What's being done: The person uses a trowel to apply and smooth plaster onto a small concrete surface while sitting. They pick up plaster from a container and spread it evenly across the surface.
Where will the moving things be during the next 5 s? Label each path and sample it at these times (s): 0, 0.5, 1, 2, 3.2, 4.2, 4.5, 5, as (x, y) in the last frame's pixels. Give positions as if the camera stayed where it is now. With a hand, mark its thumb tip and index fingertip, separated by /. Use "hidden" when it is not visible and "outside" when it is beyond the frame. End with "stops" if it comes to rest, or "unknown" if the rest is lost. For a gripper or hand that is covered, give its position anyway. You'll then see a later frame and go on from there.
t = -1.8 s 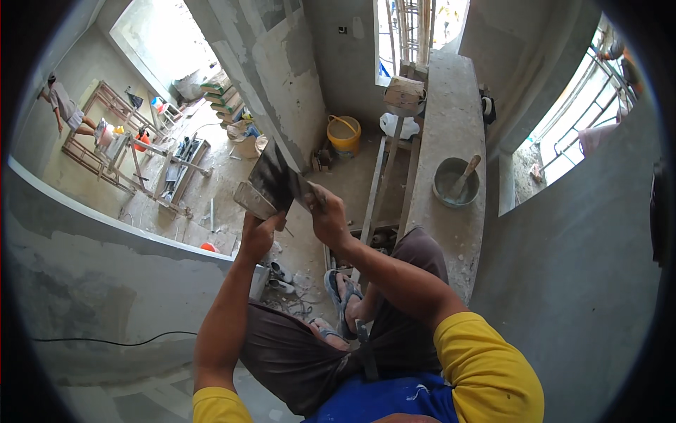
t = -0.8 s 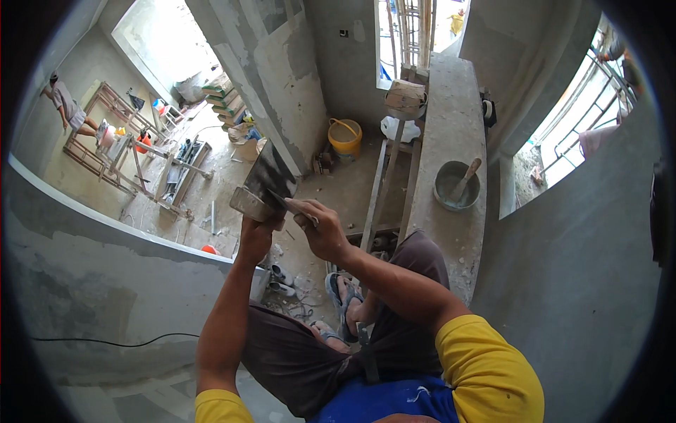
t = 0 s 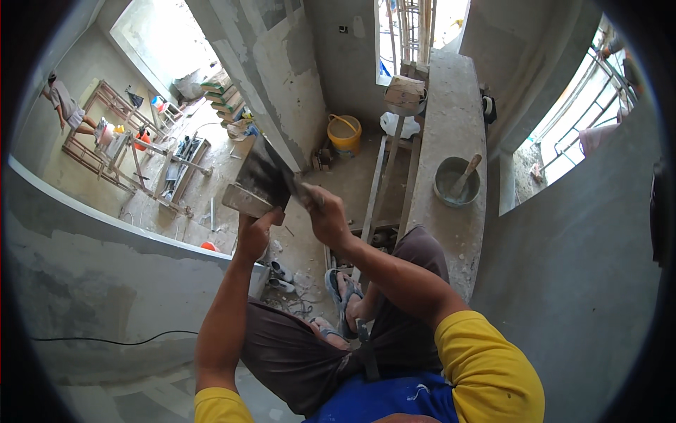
small plaster-stained steel scraper: (299, 190) (299, 193) (291, 206) (305, 187) (302, 191) (307, 195) (308, 194) (299, 198)
right hand: (303, 200)/(297, 185) (302, 203)/(295, 185) (300, 205)/(293, 192) (310, 198)/(303, 186) (309, 193)/(306, 192) stops

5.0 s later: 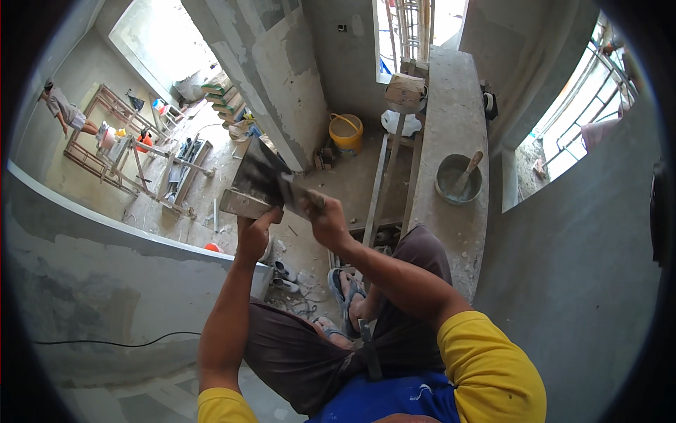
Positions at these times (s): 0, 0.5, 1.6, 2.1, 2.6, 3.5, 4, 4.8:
wide steel scraper with wooden grip: (257, 181) (256, 182) (269, 182) (276, 178) stops
small plaster-stained steel scraper: (299, 198) (297, 199) (312, 199) (315, 201) (317, 198) (315, 199) (316, 194) (319, 186)
left hand: (275, 209)/(277, 205) (276, 210)/(276, 203) (281, 208)/(281, 202) (284, 203)/(284, 190) (284, 204)/(284, 197) (284, 203)/(286, 193) (288, 207)/(288, 191) (287, 197)/(287, 203)
right hand: (306, 195)/(303, 195) (305, 193)/(308, 201) (313, 191)/(313, 199) (317, 188)/(316, 198) (315, 188)/(313, 197) (316, 193)/(313, 197) (317, 193)/(313, 195) (323, 177)/(323, 190)

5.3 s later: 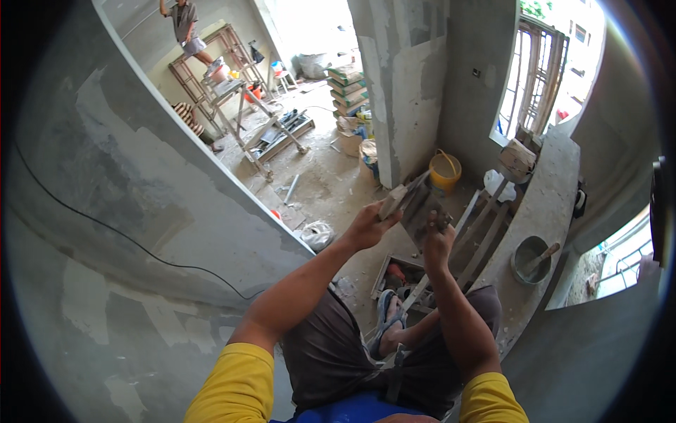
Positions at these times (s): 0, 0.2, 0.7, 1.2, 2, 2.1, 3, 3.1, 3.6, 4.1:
wide steel scraper with wooden grip: (406, 195) (404, 193) (398, 193) (395, 192) (391, 191) (385, 191) (383, 188) (377, 182) (381, 183) (392, 189)
small plaster-stained steel scraper: (427, 219) (424, 220) (417, 220) (414, 221) (414, 219) (417, 217) (410, 216) (411, 216) (410, 217) (407, 222)
left hand: (401, 209)/(396, 209) (399, 211)/(395, 210) (396, 211)/(393, 212) (396, 210)/(394, 211) (390, 205)/(389, 209) (388, 201)/(385, 208) (389, 198)/(389, 207) (383, 192)/(382, 201) (387, 196)/(387, 203) (389, 205)/(390, 208)
right hand: (432, 209)/(425, 220) (427, 210)/(422, 222) (419, 213)/(415, 221) (416, 214)/(412, 220) (416, 213)/(413, 221) (420, 211)/(416, 223) (417, 217)/(412, 219) (417, 217)/(412, 218) (413, 221)/(412, 222) (411, 219)/(408, 222)

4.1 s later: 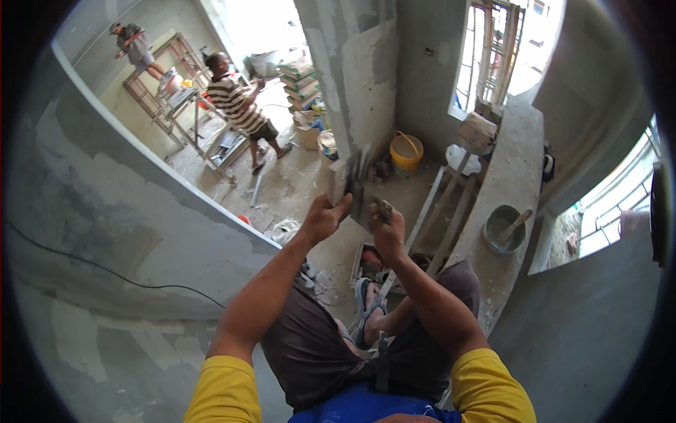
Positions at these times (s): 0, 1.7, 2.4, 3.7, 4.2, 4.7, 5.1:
right hand: (373, 206)/(370, 208) (375, 207)/(374, 211) (366, 211)/(365, 208) (363, 210)/(365, 211) (363, 214)/(363, 213) stops

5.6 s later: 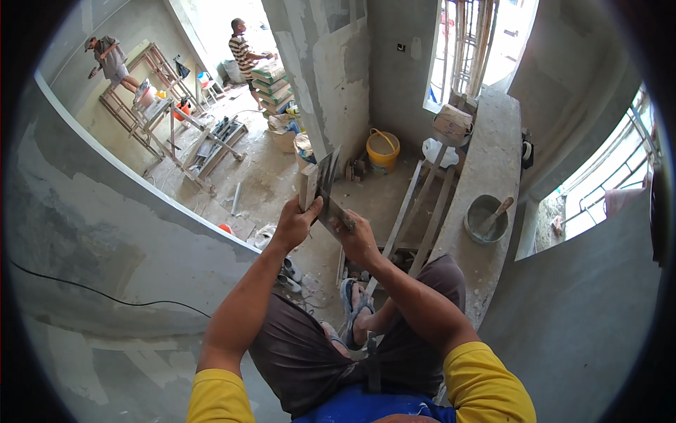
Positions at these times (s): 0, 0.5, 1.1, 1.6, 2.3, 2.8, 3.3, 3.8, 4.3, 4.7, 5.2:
small plaster-stained steel scraper: (336, 217) (335, 217) (336, 211) (344, 213) (346, 201) (345, 201) (344, 211) (343, 206) (341, 211) stops
right hand: (334, 219)/(336, 217) (336, 223)/(335, 218) (336, 217)/(335, 213) (344, 210)/(344, 211) (347, 205)/(348, 206) (347, 205)/(346, 204) (343, 210)/(344, 212) (344, 208)/(345, 209) (340, 209)/(342, 213) stops

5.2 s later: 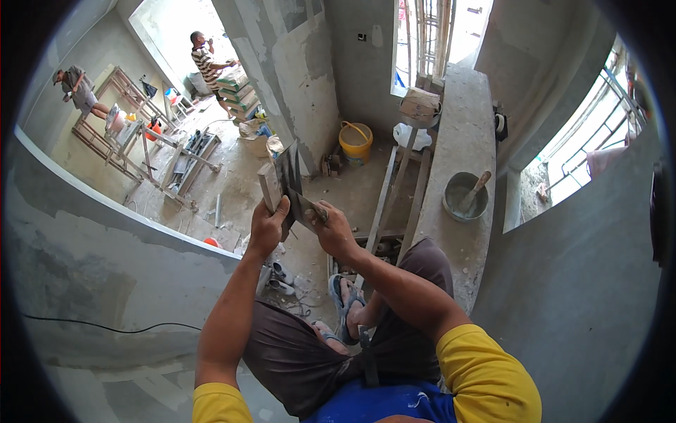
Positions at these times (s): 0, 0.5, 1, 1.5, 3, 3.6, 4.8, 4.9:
wide steel scraper with wooden grip: (282, 182) (276, 182) (281, 183) (294, 205) (473, 264) (478, 244) (474, 259) (473, 257)
small plaster-stained steel scraper: (308, 209) (310, 208) (311, 209) (323, 222) (481, 274) (484, 253) (481, 261) (481, 260)
left hand: (287, 195)/(289, 197) (281, 191)/(285, 193) (287, 195)/(291, 196) (277, 190)/(289, 197) (298, 260)/(300, 249) (329, 243)/(331, 233) (288, 244)/(284, 247) (288, 235)/(283, 238)
right hand: (309, 211)/(309, 209) (310, 208)/(314, 209) (310, 209)/(312, 209) (324, 197)/(321, 205) (485, 262)/(487, 262) (493, 239)/(494, 243) (488, 249)/(491, 261) (488, 249)/(490, 261)

